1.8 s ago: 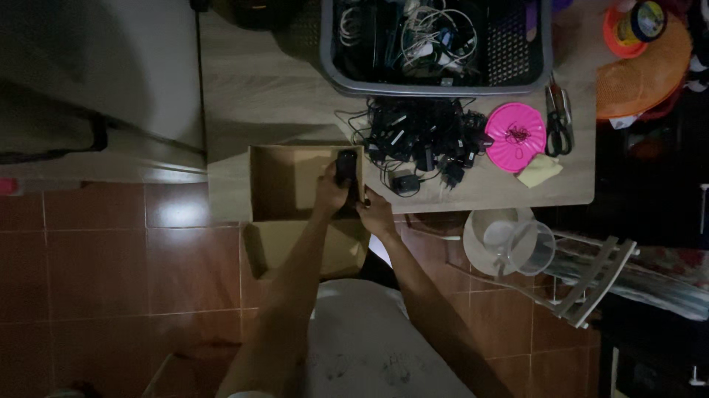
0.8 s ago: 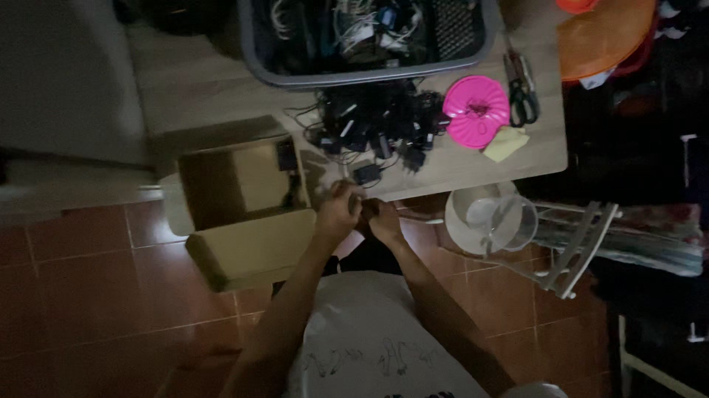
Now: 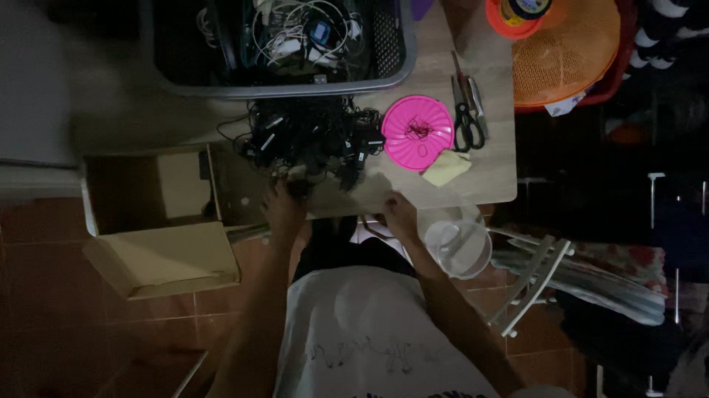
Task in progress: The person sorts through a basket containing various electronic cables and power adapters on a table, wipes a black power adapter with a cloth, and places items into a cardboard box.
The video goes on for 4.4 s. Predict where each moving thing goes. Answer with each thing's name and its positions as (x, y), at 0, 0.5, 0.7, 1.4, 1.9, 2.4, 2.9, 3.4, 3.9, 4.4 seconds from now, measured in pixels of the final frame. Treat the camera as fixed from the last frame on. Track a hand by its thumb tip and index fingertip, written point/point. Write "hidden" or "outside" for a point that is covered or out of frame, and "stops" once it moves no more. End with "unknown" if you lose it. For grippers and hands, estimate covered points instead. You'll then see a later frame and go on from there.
black power adapter with long loose cable: (369, 124) (363, 123) (364, 126) (400, 152) (443, 158) (520, 127) (439, 107) (443, 107) (467, 95) (490, 191)
left hand: (303, 192)/(282, 172) (333, 184)/(329, 166) (339, 165)/(339, 151) (364, 127)/(372, 124) (390, 116)/(393, 110) (324, 51)/(343, 81) (334, 13)/(354, 38) (396, 127)/(389, 78) (354, 135)/(367, 130) (395, 122)/(392, 77)
right hand: (385, 198)/(386, 192) (362, 144)/(360, 121) (365, 138)/(367, 121) (415, 127)/(398, 126) (473, 124)/(440, 113) (562, 105)/(530, 82) (469, 68)/(449, 56) (485, 56)/(469, 46) (464, 65)/(497, 58) (540, 142)/(517, 117)

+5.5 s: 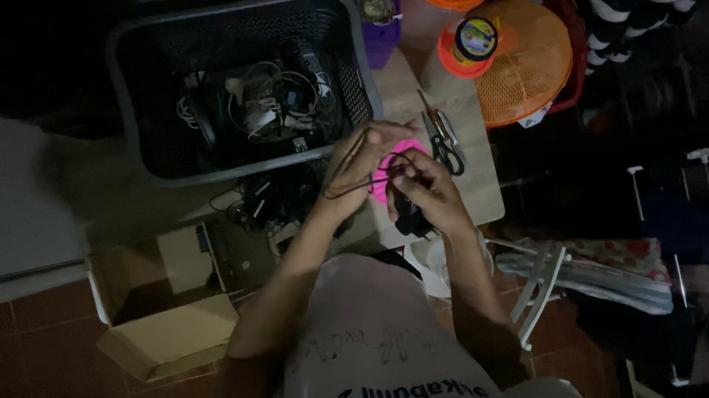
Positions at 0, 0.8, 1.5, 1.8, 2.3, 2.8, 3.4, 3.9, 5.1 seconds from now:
black power adapter with long loose cable: (411, 210) (560, 212) (522, 218) (436, 224) (411, 247) (459, 220) (395, 231) (414, 194) (405, 188)
left hand: (376, 131)/(409, 130) (365, 184)/(373, 179) (347, 134)/(361, 130) (400, 184)/(397, 194) (383, 239)/(384, 236) (374, 225)/(367, 232) (339, 227)/(336, 224) (376, 208)/(370, 205) (367, 190)/(365, 183)
right hand: (394, 183)/(395, 175) (626, 183)/(581, 193) (550, 187)/(526, 192) (442, 189)/(423, 188) (395, 232)/(386, 219) (478, 190)/(468, 196) (376, 216)/(377, 213) (402, 176)/(405, 163) (427, 188)/(444, 169)

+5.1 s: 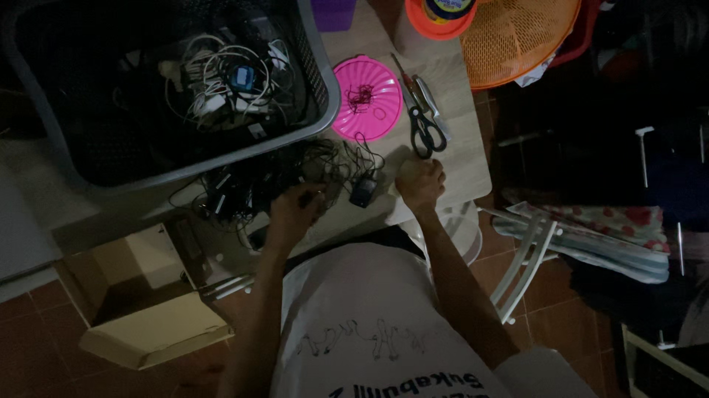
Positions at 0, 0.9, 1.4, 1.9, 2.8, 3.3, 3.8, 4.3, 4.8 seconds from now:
pale yellow cloth: (412, 175) (379, 190) (378, 184) (394, 184) (403, 199) (407, 201) (385, 212) (432, 179) (367, 200)
left hand: (319, 197)/(319, 187) (364, 192)/(361, 179) (367, 201)/(363, 191) (374, 191)/(375, 174) (385, 209)/(384, 190) (381, 213)/(386, 197) (377, 196)/(379, 185) (374, 207)/(376, 190) (366, 188)/(371, 172)
right hand: (401, 180)/(419, 159) (386, 184)/(366, 176) (387, 174)/(373, 168) (393, 181)/(381, 169) (409, 193)/(391, 186) (418, 176)/(397, 182) (399, 194)/(381, 166) (460, 163)/(430, 155) (391, 196)/(375, 177)

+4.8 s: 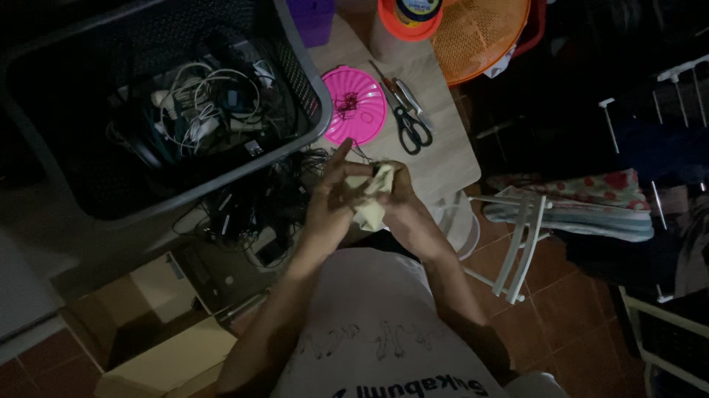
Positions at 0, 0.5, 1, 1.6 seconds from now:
pale yellow cloth: (373, 199) (373, 206) (358, 205) (427, 161)
left hand: (370, 188)/(373, 172) (360, 191)/(364, 188) (332, 172)/(337, 166) (284, 157)/(287, 150)
right hand: (397, 191)/(377, 177) (377, 195)/(365, 198) (359, 202)/(356, 199) (433, 166)/(422, 148)

